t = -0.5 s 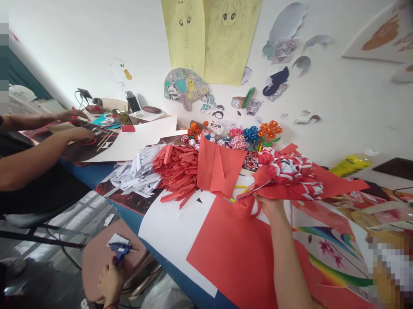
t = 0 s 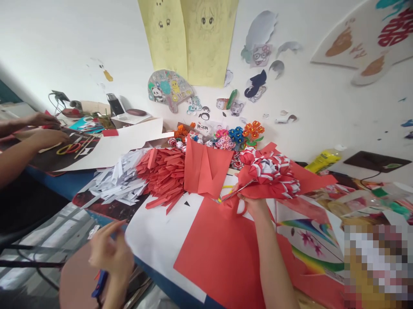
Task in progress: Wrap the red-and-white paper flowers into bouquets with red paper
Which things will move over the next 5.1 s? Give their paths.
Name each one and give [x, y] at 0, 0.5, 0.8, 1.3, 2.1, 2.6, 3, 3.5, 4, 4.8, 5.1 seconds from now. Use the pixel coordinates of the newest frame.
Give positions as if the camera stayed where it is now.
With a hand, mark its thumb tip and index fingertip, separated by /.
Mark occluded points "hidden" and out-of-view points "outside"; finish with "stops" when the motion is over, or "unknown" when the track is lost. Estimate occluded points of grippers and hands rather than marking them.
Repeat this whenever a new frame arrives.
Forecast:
red-and-white paper flower bouquet with red wrapping: [273, 175] [281, 173] [282, 171] [281, 164] [275, 164] [276, 165] [275, 165] [274, 165] [274, 166] [282, 169] [280, 167]
left hand: [140, 224]/[143, 217] [242, 193]/[241, 189] [242, 186]/[243, 185] [245, 174]/[246, 173] [242, 174]/[243, 173] [243, 175]/[243, 175] [243, 175]/[243, 175] [243, 176]/[242, 175] [242, 176]/[248, 172] [226, 165]/[223, 172] [245, 175]/[244, 172]

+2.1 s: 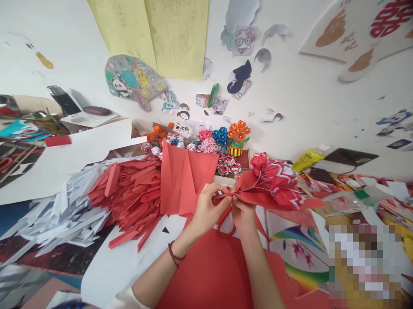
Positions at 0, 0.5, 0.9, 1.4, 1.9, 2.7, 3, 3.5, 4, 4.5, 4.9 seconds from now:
red-and-white paper flower bouquet with red wrapping: [267, 183] [268, 185] [267, 184] [266, 184] [266, 185] [275, 187] [272, 185] [269, 186] stops
left hand: [229, 197]/[230, 196] [230, 198]/[230, 197] [230, 198]/[231, 197] [230, 198]/[229, 196] [229, 199]/[236, 194] [209, 184]/[206, 192] [232, 198]/[231, 193] [231, 199]/[232, 198] stops
right hand: [232, 195]/[233, 182] [233, 196]/[236, 184] [233, 196]/[237, 183] [232, 195]/[239, 181] [234, 195]/[241, 183] [239, 195]/[248, 183] [237, 196]/[244, 188] [234, 197]/[241, 186] stops

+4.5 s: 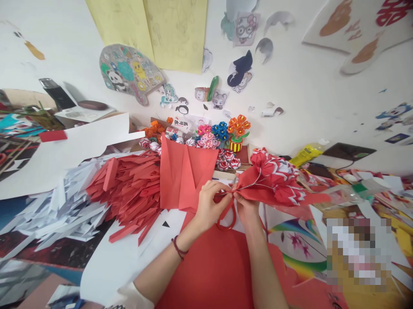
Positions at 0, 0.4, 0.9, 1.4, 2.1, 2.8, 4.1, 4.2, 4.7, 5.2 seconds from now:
red-and-white paper flower bouquet with red wrapping: [267, 179] [269, 179] [269, 180] [268, 179] [268, 180] [259, 182] [263, 181] [263, 179] [259, 171] [241, 171]
left hand: [230, 194]/[231, 194] [231, 194]/[231, 194] [231, 194]/[232, 195] [230, 195]/[232, 194] [231, 196]/[231, 194] [232, 202]/[231, 199] [229, 214]/[231, 215] [230, 211]/[232, 212] [229, 198]/[228, 197] [227, 203]/[226, 198]
right hand: [234, 192]/[240, 176] [235, 192]/[240, 177] [235, 192]/[239, 177] [234, 191]/[237, 179] [234, 192]/[239, 183] [233, 199]/[239, 191] [232, 204]/[234, 192] [232, 205]/[236, 194] [231, 196]/[238, 187] [226, 201]/[230, 190]

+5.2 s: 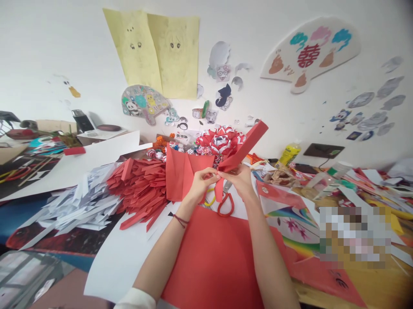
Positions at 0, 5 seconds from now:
red-and-white paper flower bouquet with red wrapping: [228, 150] [241, 162]
left hand: [221, 176]/[221, 176] [222, 189]/[230, 182]
right hand: [220, 173]/[223, 167] [225, 185]/[221, 173]

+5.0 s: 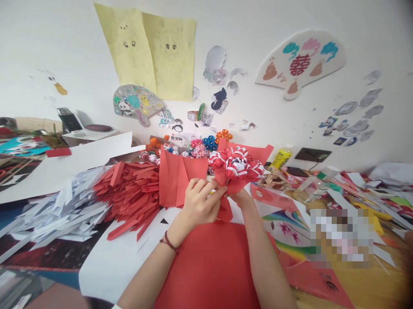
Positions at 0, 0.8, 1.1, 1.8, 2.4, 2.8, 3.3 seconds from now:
red-and-white paper flower bouquet with red wrapping: [236, 167] [241, 166] [242, 165] [240, 164] [240, 165] [236, 162] [227, 154]
left hand: [217, 195]/[226, 188] [216, 188]/[220, 183] [220, 191]/[219, 188] [217, 189]/[216, 190] [217, 189]/[217, 192] [216, 186]/[216, 189] [214, 183]/[213, 185]
right hand: [220, 190]/[216, 177] [221, 188]/[222, 178] [221, 186]/[223, 182] [220, 186]/[222, 173] [220, 187]/[224, 179] [218, 184]/[220, 175] [216, 182]/[215, 177]

